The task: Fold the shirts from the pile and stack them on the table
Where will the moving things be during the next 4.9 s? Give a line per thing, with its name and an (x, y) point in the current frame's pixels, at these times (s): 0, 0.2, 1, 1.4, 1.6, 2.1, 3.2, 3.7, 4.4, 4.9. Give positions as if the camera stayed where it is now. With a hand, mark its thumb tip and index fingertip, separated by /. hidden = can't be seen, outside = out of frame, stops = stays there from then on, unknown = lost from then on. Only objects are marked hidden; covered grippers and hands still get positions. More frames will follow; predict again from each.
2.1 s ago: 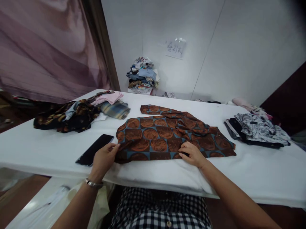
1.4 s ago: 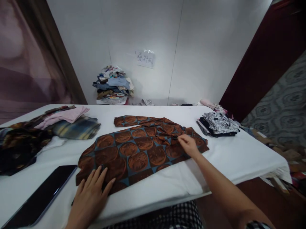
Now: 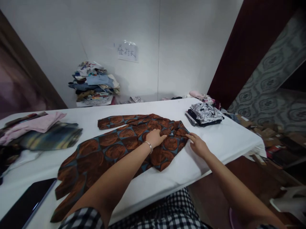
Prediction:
brown and teal circle-patterned shirt: (128, 145) (128, 144) (131, 144) (130, 145) (133, 147) (137, 152) (130, 155) (133, 153) (132, 154) (131, 149)
right hand: (190, 143)/(184, 136) (187, 143)/(181, 138) (182, 130)/(181, 128) (188, 136)/(185, 133) (194, 131)/(193, 135) (188, 138)/(185, 134) (173, 136)/(175, 128) (182, 135)/(181, 132) (190, 143)/(190, 135) (195, 134)/(196, 138)

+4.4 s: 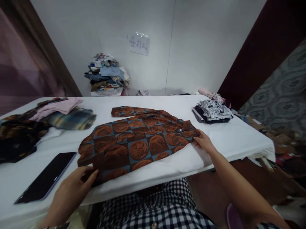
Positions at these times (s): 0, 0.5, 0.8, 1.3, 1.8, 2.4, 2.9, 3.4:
brown and teal circle-patterned shirt: (139, 140) (137, 136) (136, 135) (136, 136) (140, 136) (146, 139) stops
left hand: (96, 172)/(93, 172) (112, 178)/(115, 168) (104, 174)/(116, 168) unknown
right hand: (193, 137)/(194, 130) (199, 129)/(200, 133) (192, 130)/(196, 130) (204, 124)/(202, 128) (206, 134)/(203, 133) (173, 147)/(170, 139) (161, 148)/(157, 139) (162, 146)/(157, 134)

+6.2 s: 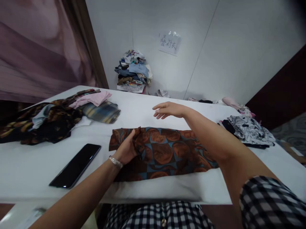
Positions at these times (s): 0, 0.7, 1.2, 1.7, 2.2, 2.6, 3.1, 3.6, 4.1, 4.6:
brown and teal circle-patterned shirt: (164, 153) (162, 153) (163, 152) (176, 151) (180, 152) (185, 150) (183, 150) (186, 150) (199, 153) (196, 152)
left hand: (139, 130)/(148, 134) (131, 136)/(126, 130) (120, 140)/(121, 135) (113, 149)/(106, 148) (130, 145)/(126, 141) (134, 136)/(132, 130) unknown
right hand: (157, 113)/(154, 111) (197, 133)/(194, 127) (200, 133)/(196, 130) (166, 155)/(163, 145) (162, 159)/(160, 149) (164, 158)/(160, 148) (165, 157)/(160, 149) (167, 151)/(163, 144) (186, 137)/(181, 134) (168, 157)/(162, 148)

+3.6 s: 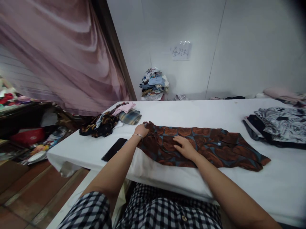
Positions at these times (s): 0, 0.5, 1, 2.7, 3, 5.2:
brown and teal circle-patterned shirt: (195, 146) (206, 148) (204, 147) (179, 146) (195, 146) (194, 144)
left hand: (149, 131)/(148, 128) (175, 129)/(174, 125) (166, 138)/(164, 142) (151, 135)/(151, 136) (176, 124)/(176, 124) (192, 125)/(192, 126)
right hand: (175, 145)/(172, 139) (191, 132)/(188, 130) (171, 146)/(166, 140) (162, 144)/(162, 137) (187, 135)/(181, 134) (211, 160)/(223, 159)

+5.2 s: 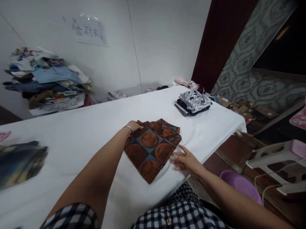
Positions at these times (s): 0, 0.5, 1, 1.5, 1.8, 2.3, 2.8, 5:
brown and teal circle-patterned shirt: (153, 146) (150, 146) (146, 146) (130, 129) (142, 159) (143, 166) (134, 172) hidden
left hand: (144, 128)/(144, 128) (144, 128)/(142, 130) (142, 128)/(142, 129) (119, 139)/(118, 135) (119, 181)/(121, 178) (131, 155)/(122, 154) (121, 161)/(121, 160) unknown
right hand: (174, 155)/(178, 144) (168, 152)/(167, 154) (163, 147)/(167, 152) (167, 136)/(165, 136) (178, 160)/(169, 157) (166, 148)/(167, 134) (161, 145)/(158, 133) unknown

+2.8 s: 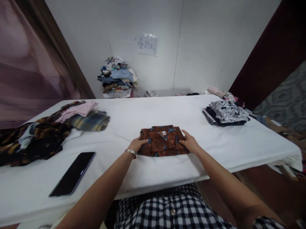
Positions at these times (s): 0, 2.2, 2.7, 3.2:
brown and teal circle-patterned shirt: (163, 141) hidden (234, 102) (230, 109)

